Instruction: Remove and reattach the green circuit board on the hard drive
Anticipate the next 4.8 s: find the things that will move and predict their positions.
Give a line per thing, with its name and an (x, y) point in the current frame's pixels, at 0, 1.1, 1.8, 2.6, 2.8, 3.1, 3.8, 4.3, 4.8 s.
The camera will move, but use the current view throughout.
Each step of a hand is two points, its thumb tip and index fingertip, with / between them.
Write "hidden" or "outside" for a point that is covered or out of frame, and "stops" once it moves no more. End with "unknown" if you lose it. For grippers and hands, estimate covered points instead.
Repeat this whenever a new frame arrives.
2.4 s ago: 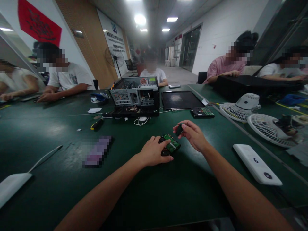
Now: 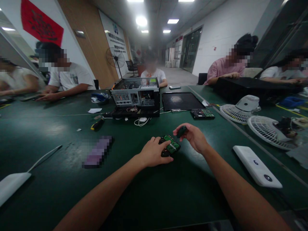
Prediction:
left hand: (173, 160)/(171, 141) (172, 156)/(169, 139) (167, 158)/(168, 139) stops
right hand: (186, 124)/(178, 129) (183, 126)/(178, 125) (184, 125)/(179, 125) stops

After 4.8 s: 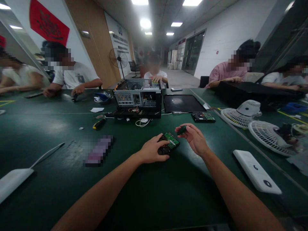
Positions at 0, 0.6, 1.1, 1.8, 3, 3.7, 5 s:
dark green-handled screwdriver: (181, 131) (182, 131) (181, 131) (182, 132) (183, 132) (184, 130) (184, 136)
right hand: (187, 126)/(182, 126) (187, 126)/(181, 127) (187, 127)/(181, 128) (188, 127)/(182, 129) (189, 126)/(182, 128) (181, 132)/(180, 126) (184, 138)/(183, 136)

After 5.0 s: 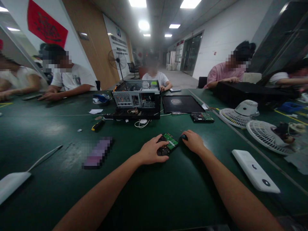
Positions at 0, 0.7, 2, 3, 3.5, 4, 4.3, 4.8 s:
dark green-handled screwdriver: (183, 137) (184, 131) (181, 140) (180, 140) (182, 138) (189, 129) (191, 129) (192, 127)
left hand: (168, 159)/(168, 143) (168, 159)/(168, 143) (167, 159)/(169, 143) (168, 159)/(169, 143) (168, 159)/(169, 143) (168, 159)/(169, 143) (168, 158)/(169, 143) (167, 144)/(164, 135)
right hand: (183, 138)/(182, 136) (183, 130)/(184, 130) (176, 143)/(176, 142) (176, 143)/(176, 143) (177, 141)/(177, 141) (185, 127)/(183, 126) (189, 125)/(189, 124) (192, 124)/(191, 123)

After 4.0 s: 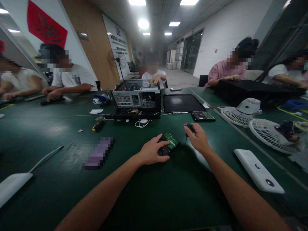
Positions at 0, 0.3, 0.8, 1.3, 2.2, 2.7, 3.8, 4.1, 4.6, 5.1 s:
dark green-handled screwdriver: (190, 129) (192, 129) (193, 127) (185, 129) (185, 128) stops
left hand: (169, 159)/(169, 143) (169, 158)/(170, 143) (168, 144)/(165, 134) (166, 134)/(163, 130) (166, 137)/(163, 131) (167, 138)/(163, 132) (161, 135)/(164, 131) stops
right hand: (186, 127)/(184, 125) (190, 124)/(190, 123) (193, 123)/(192, 123) (183, 127)/(184, 125) (182, 128)/(182, 126) (179, 131)/(180, 127) (181, 133)/(182, 121) (181, 132)/(184, 122) stops

